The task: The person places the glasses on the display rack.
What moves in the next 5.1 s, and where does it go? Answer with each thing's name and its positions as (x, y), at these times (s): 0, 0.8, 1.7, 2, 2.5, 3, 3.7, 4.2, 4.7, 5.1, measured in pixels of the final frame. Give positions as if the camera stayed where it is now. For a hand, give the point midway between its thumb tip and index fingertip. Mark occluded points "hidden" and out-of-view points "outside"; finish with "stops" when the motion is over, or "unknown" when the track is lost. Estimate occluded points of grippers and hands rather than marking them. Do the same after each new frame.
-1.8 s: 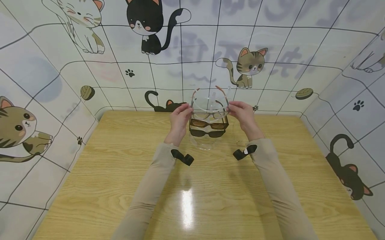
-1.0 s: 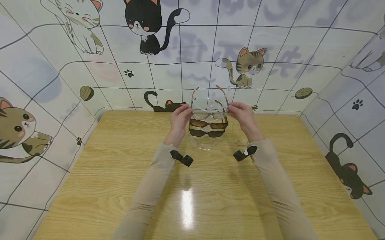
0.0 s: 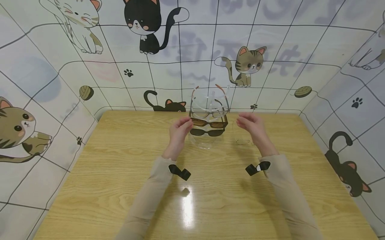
thin gold wire-framed glasses: (246, 141) (246, 141) (246, 141) (246, 141) (246, 141) (246, 141) (254, 141) (254, 141) (255, 142) (257, 142)
left hand: (194, 120) (204, 130) (222, 139) (229, 139) (235, 140) (237, 140) (239, 140) stops
right hand: (241, 117) (250, 127) (263, 136) (267, 137) (272, 138) (273, 138) (272, 137) (272, 137) stops

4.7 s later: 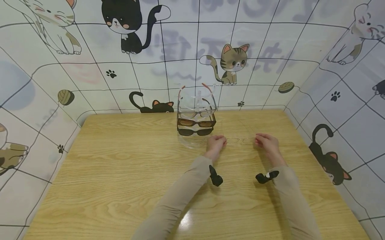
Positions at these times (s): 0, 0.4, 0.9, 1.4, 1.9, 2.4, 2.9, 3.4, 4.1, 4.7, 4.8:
thin gold wire-framed glasses: (241, 139) (243, 139) (246, 137) (250, 134) (255, 129) (257, 124) (256, 118) (251, 112) (238, 104) (222, 99) (219, 99)
left hand: (228, 138) (230, 137) (232, 134) (236, 130) (240, 125) (241, 119) (239, 113) (234, 108) (220, 99) (203, 94) (200, 93)
right hand: (259, 135) (261, 134) (264, 132) (271, 128) (276, 124) (279, 119) (279, 112) (274, 104) (261, 96) (244, 91) (241, 90)

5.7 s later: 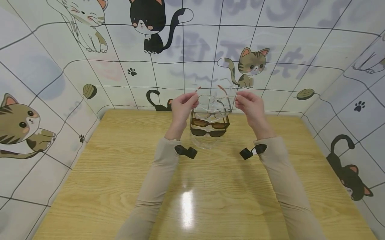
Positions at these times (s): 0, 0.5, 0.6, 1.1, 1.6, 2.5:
left hand: (200, 95) (198, 98) (198, 98) (199, 99) (191, 103) (183, 126)
right hand: (239, 95) (237, 97) (237, 97) (237, 97) (241, 102) (251, 122)

